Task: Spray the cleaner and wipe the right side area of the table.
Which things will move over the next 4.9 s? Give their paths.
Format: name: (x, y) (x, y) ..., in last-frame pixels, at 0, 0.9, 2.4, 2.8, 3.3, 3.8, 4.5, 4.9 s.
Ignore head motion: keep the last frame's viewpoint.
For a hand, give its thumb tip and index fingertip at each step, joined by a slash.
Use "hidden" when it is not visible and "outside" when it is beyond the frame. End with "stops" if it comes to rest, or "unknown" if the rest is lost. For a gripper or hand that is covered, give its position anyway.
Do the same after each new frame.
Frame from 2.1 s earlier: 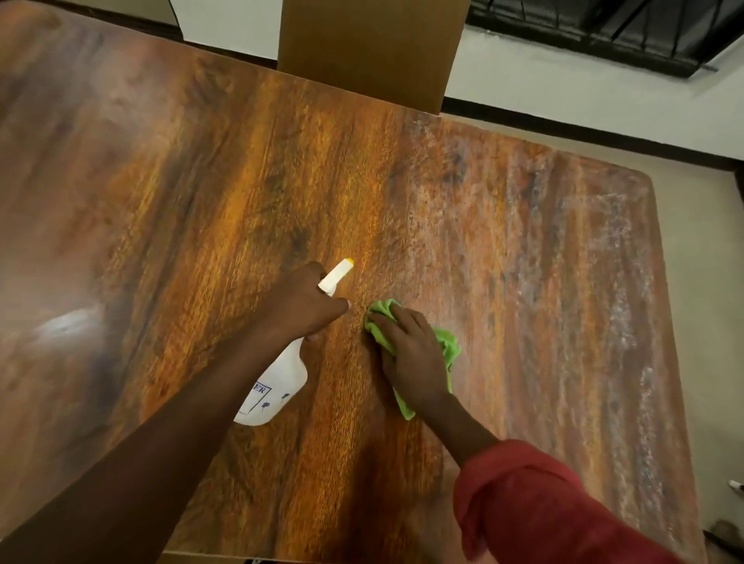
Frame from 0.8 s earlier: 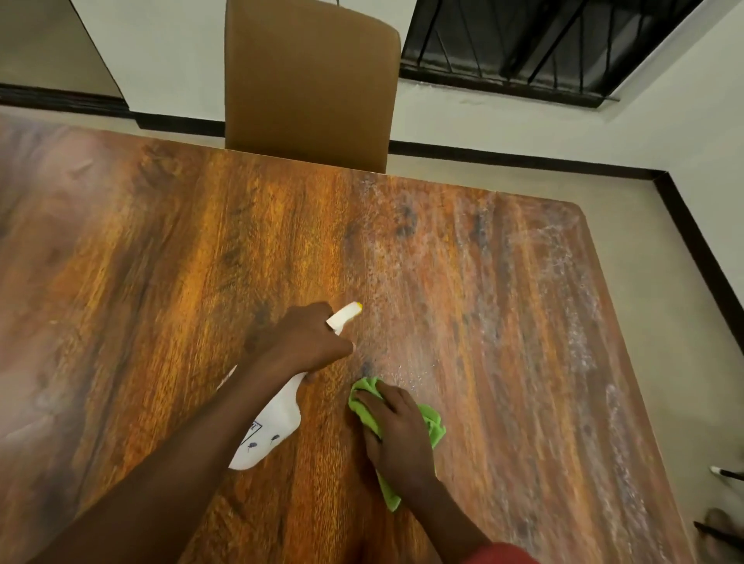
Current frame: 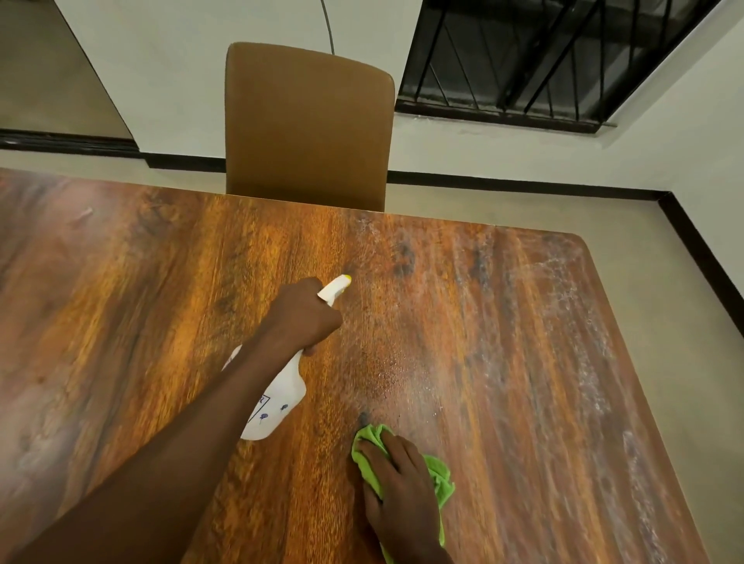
white spray bottle with yellow nozzle: (284, 384) (259, 429) (294, 359) (259, 388) (243, 378) (243, 377) (249, 359) (260, 340)
green cleaning cloth: (401, 479) (386, 422) (396, 405) (411, 362) (386, 342) (365, 308) (380, 279) (356, 298)
left hand: (330, 313)/(325, 304) (318, 349)/(303, 344) (336, 284)/(328, 276) (309, 316)/(301, 304) (289, 308)/(283, 293) (289, 304)/(284, 284) (298, 289)/(290, 271) (304, 272)/(292, 268)
right hand: (361, 487)/(358, 445) (356, 418)/(341, 387) (364, 411)/(358, 376) (383, 352)/(382, 323) (361, 338)/(349, 313) (341, 306)/(333, 279) (358, 270)/(353, 249) (331, 294)/(321, 275)

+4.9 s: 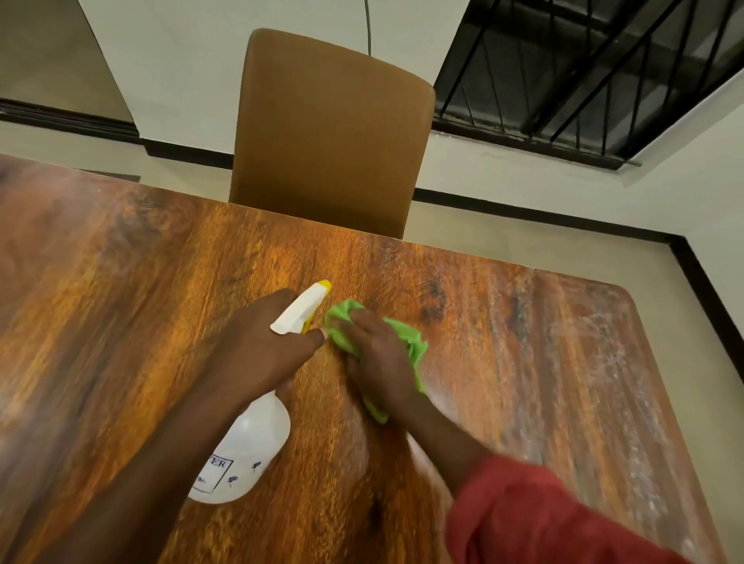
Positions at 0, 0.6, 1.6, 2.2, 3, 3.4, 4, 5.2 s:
white spray bottle with yellow nozzle: (258, 419) (262, 427) (245, 462) (277, 560) outside outside outside outside
green cleaning cloth: (378, 350) (415, 289) (373, 289) (385, 451) outside outside outside outside
left hand: (324, 326)/(309, 319) (328, 330)/(315, 320) (314, 366)/(302, 334) (361, 448)/(344, 399) outside outside outside outside
right hand: (348, 344)/(337, 317) (393, 273)/(396, 248) (343, 284)/(344, 252) (345, 449)/(335, 419) outside/(662, 540) outside outside outside

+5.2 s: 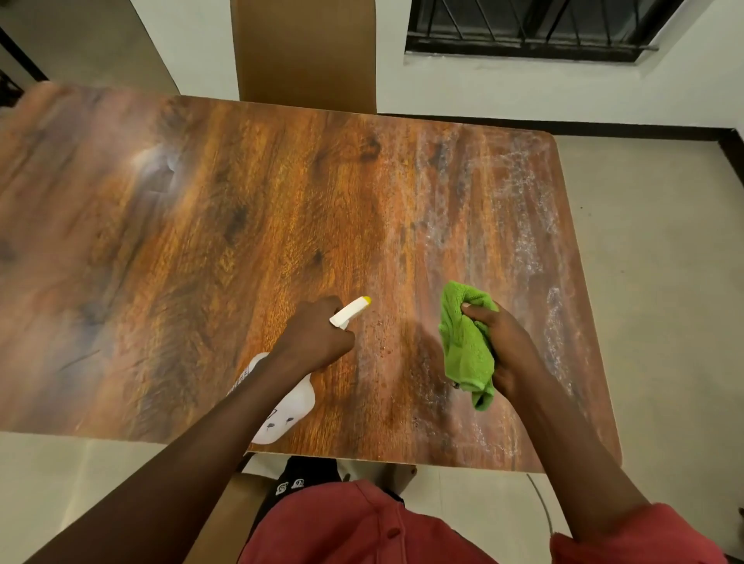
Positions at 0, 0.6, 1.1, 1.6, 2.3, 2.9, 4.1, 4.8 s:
white spray bottle with yellow nozzle: (291, 399) (280, 410) (279, 408) (287, 397) (271, 360) (272, 343) (263, 308) (249, 322)
green cleaning cloth: (467, 343) (382, 444) (395, 392) (388, 426) (385, 326) (383, 350) (355, 311) (341, 301)
left hand: (347, 333)/(341, 327) (335, 339)/(323, 328) (333, 339)/(326, 323) (339, 334)/(333, 320) (321, 303)/(315, 294) (322, 288)/(320, 268) (311, 256)/(303, 248) (301, 273)/(295, 263)
right hand: (462, 308)/(454, 294) (354, 484)/(333, 458) (370, 406)/(357, 383) (348, 467)/(342, 430) (348, 319)/(355, 301) (349, 359)/(349, 329) (331, 325)/(321, 305) (319, 316)/(308, 285)

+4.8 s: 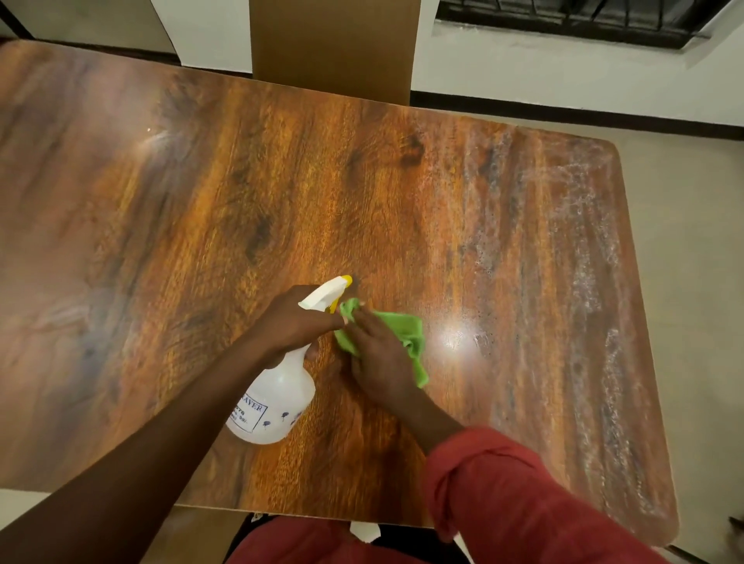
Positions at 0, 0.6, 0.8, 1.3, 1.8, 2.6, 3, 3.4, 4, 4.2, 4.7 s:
white spray bottle with yellow nozzle: (286, 378) (279, 384) (295, 374) (304, 361) (322, 342) (338, 313) (350, 315) (337, 332) (348, 287) (344, 278) (329, 260)
green cleaning cloth: (382, 341) (382, 435) (389, 445) (418, 340) (445, 334) (444, 332) (453, 329) (446, 332) (446, 336) (452, 321) (448, 265)
left hand: (346, 319)/(338, 304) (344, 328)/(330, 325) (354, 315)/(348, 304) (366, 301)/(360, 295) (376, 285)/(372, 279) (390, 269)/(392, 260) (411, 263)/(401, 258) (396, 280)/(388, 272) (393, 225)/(389, 222) (391, 217)/(384, 215) (377, 198)/(373, 185)
right hand: (357, 357)/(345, 320) (348, 460)/(334, 418) (357, 482)/(338, 441) (390, 348)/(384, 308) (420, 327)/(423, 297) (407, 334)/(411, 301) (417, 328)/(420, 297) (412, 335)/(414, 301) (403, 347)/(408, 304) (418, 327)/(423, 282) (425, 261)/(431, 221)

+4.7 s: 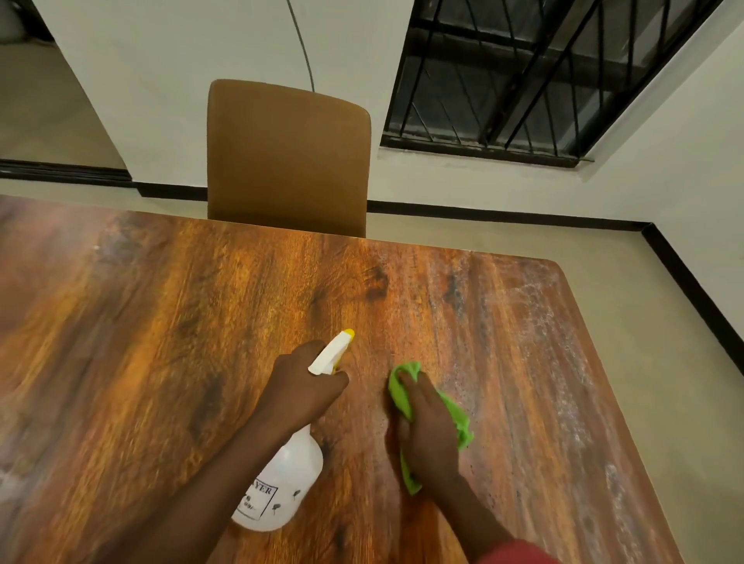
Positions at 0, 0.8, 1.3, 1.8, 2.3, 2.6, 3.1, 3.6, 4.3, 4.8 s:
white spray bottle with yellow nozzle: (294, 456) (272, 424) (266, 427) (258, 421) (239, 412) (240, 407) (302, 423) (327, 383) (301, 388) (293, 374)
green cleaning cloth: (427, 419) (344, 419) (386, 387) (360, 371) (342, 353) (346, 400) (405, 409) (405, 404) (398, 347) (386, 335)
left hand: (346, 369)/(340, 352) (316, 345)/(315, 322) (311, 347)/(305, 326) (305, 341)/(299, 321) (283, 332)/(277, 312) (285, 331)/(281, 325) (351, 349)/(348, 344) (363, 313)/(359, 308) (346, 321)/(334, 309) (341, 308)/(334, 294)
right hand: (401, 415)/(402, 368) (306, 430)/(300, 390) (360, 386)/(358, 347) (328, 365)/(327, 340) (313, 356)/(310, 323) (314, 414)/(305, 378) (371, 406)/(373, 375) (368, 422)/(371, 372) (371, 338)/(367, 317) (357, 332)/(355, 309)

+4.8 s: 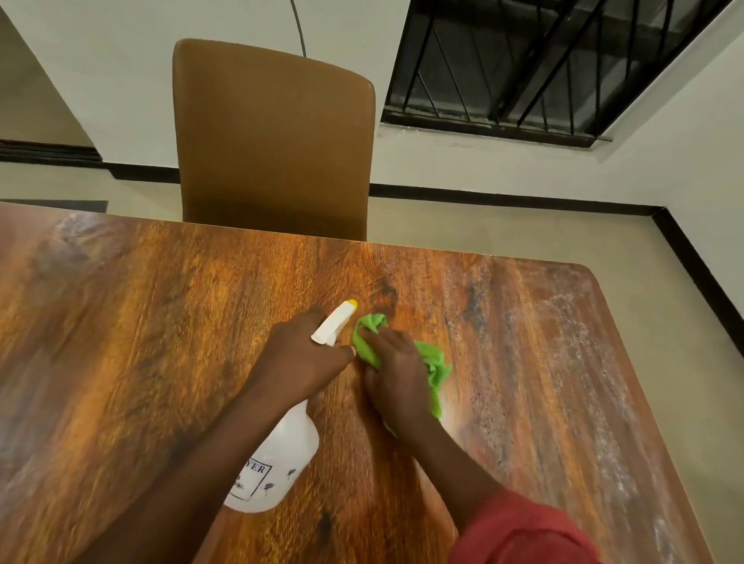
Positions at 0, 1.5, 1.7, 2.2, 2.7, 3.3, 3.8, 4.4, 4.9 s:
white spray bottle with yellow nozzle: (288, 434) (272, 437) (273, 448) (270, 429) (269, 426) (285, 461) outside outside outside
green cleaning cloth: (402, 364) (408, 314) (418, 304) (418, 293) (415, 285) (395, 366) (472, 498) outside outside
left hand: (350, 343)/(340, 322) (337, 340)/(320, 323) (341, 347)/(322, 324) (334, 335)/(316, 312) (334, 334)/(316, 315) (356, 363)/(346, 331) (398, 510)/(395, 436) outside outside
right hand: (368, 360)/(364, 330) (377, 305)/(377, 275) (391, 288)/(399, 261) (395, 278)/(402, 250) (390, 273)/(393, 244) (360, 361)/(358, 327) (476, 456)/(459, 442) outside outside

